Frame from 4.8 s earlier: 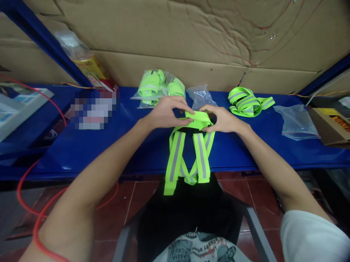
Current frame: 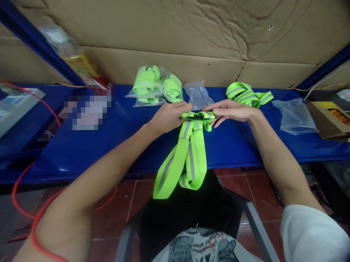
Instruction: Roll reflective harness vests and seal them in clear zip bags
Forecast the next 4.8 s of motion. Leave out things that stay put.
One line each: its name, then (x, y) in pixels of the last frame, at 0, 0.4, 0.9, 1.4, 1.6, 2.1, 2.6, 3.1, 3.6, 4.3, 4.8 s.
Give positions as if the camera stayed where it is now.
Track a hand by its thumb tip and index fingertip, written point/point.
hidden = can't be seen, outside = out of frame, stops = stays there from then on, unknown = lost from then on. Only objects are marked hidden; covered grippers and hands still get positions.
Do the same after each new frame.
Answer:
neon green reflective harness vest: (191, 142) (191, 141) (192, 140) (193, 132) (192, 130) (193, 129) (194, 124) (196, 120) (198, 119) (201, 116) (201, 117)
left hand: (191, 117)/(189, 117) (188, 126)/(189, 121) (186, 127)/(190, 114) (187, 119)/(188, 112) (181, 116)/(187, 116) (186, 122)/(185, 120) (188, 121)/(186, 110) (190, 118)/(190, 102) (195, 138)/(204, 130) (199, 142)/(201, 141) (206, 155)/(207, 145)
right hand: (209, 116)/(201, 113) (210, 128)/(202, 118) (206, 135)/(203, 116) (205, 125)/(210, 114) (204, 128)/(209, 120) (204, 134)/(195, 114) (204, 132)/(197, 109) (200, 124)/(199, 118) (202, 126)/(201, 117) (203, 122)/(204, 115) (204, 121)/(206, 113)

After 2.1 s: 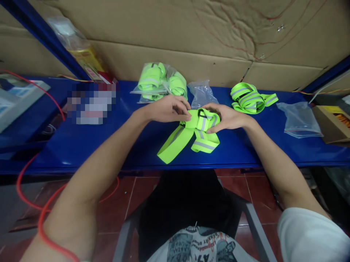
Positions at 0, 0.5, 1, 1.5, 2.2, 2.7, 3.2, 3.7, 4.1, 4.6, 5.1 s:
neon green reflective harness vest: (197, 128) (197, 123) (200, 120) (202, 118) (205, 116) (205, 116) (205, 117) (211, 106) (210, 115) (205, 116) (202, 116)
left hand: (190, 121)/(189, 118) (191, 120)/(190, 108) (194, 117)/(194, 101) (198, 138)/(207, 130) (202, 142)/(204, 141) (209, 154)/(210, 144) (213, 144)/(197, 146) (204, 142)/(195, 142) (203, 118)/(186, 124) (203, 126)/(195, 133) (194, 117)/(192, 107)
right hand: (207, 134)/(199, 113) (208, 131)/(201, 108) (204, 124)/(203, 117) (205, 125)/(205, 117) (207, 121)/(208, 114) (208, 120)/(210, 112) (208, 120)/(210, 112) (215, 107)/(213, 101) (211, 119)/(211, 109) (208, 120)/(213, 110) (208, 121)/(206, 108)

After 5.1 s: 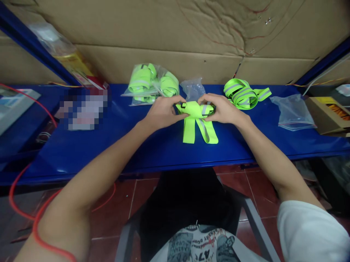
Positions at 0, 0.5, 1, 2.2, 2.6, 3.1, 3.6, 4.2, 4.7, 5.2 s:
neon green reflective harness vest: (196, 115) (197, 117) (197, 118) (194, 111) (196, 103) (195, 105) (194, 106) (196, 111) (193, 109) (192, 108)
left hand: (188, 116)/(185, 107) (189, 122)/(184, 119) (184, 122)/(187, 121) (191, 124)/(189, 101) (197, 116)/(192, 89) (194, 117)/(188, 95) (191, 107)/(187, 96) (190, 117)/(188, 106) (190, 123)/(188, 98) (195, 118)/(190, 98)
right hand: (201, 120)/(199, 107) (206, 125)/(199, 112) (204, 119)/(202, 115) (200, 122)/(202, 100) (201, 117)/(198, 102) (198, 116)/(199, 105) (197, 119)/(196, 103) (202, 121)/(194, 98) (196, 122)/(192, 100) (194, 123)/(192, 99)

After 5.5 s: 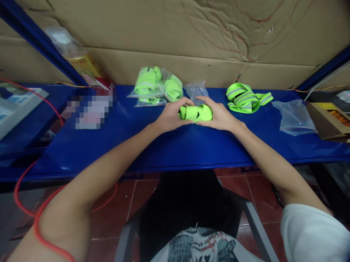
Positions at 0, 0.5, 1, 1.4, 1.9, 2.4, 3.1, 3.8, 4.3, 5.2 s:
neon green reflective harness vest: (196, 113) (195, 117) (196, 119) (229, 82) (217, 93) (207, 113) (205, 105) (205, 101) (205, 99) (200, 103)
clear zip bag: (196, 90) (196, 90) (196, 90) (196, 90) (196, 99) (193, 82) (182, 66) (193, 61) (188, 66) (201, 88)
left hand: (196, 123)/(193, 108) (193, 124)/(193, 113) (184, 98)/(183, 106) (193, 116)/(196, 114) (189, 110)/(196, 110) (188, 106)/(191, 89) (188, 106)/(202, 95) (187, 105)/(198, 92) (192, 112)/(205, 100) (211, 130)/(201, 93)
right hand: (196, 127)/(193, 100) (196, 127)/(188, 110) (196, 127)/(195, 117) (223, 82)/(227, 81) (215, 98)/(212, 93) (202, 120)/(207, 115) (197, 107)/(200, 102) (199, 101)/(207, 94) (198, 101)/(206, 83) (202, 95)/(207, 84)

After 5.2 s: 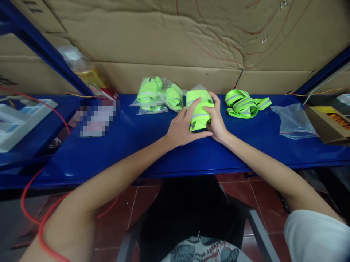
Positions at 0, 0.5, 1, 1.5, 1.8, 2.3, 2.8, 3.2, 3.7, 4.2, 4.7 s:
neon green reflective harness vest: (199, 110) (194, 106) (191, 106) (189, 108) (189, 107) (191, 107) (190, 108) (191, 109) (194, 109) (194, 107) (194, 105)
clear zip bag: (199, 98) (191, 99) (190, 101) (190, 104) (190, 103) (192, 103) (192, 105) (193, 107) (194, 106) stops
left hand: (211, 136)/(200, 101) (201, 120)/(191, 100) (200, 120)/(187, 99) (200, 122)/(185, 101) (193, 120)/(186, 101) (191, 116)/(186, 102) (193, 114)/(188, 103) (194, 115)/(187, 104) (194, 121)/(192, 105) (189, 120)/(191, 108) (185, 116)/(188, 107)
right hand: (201, 103)/(206, 91) (199, 106)/(199, 96) (199, 107)/(199, 96) (201, 106)/(201, 106) (199, 110)/(197, 104) (199, 111)/(199, 109) (199, 107)/(203, 107) (197, 120)/(201, 109) (194, 117)/(200, 109) (199, 116)/(202, 111) (200, 116)/(199, 105)

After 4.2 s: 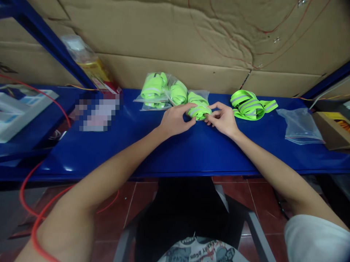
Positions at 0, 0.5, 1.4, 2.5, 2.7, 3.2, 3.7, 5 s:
left hand: (193, 119)/(196, 107) (188, 115)/(192, 106) (187, 118)/(191, 114) (195, 115)/(202, 110) (197, 119)/(204, 115) (190, 113)/(198, 110) (190, 114)/(198, 113) (191, 115)/(196, 111)
right hand: (203, 116)/(207, 111) (205, 115)/(204, 104) (203, 119)/(199, 106) (199, 117)/(199, 109) (200, 115)/(203, 110) (200, 116)/(198, 109) (201, 114)/(200, 113) (212, 114)/(211, 107)

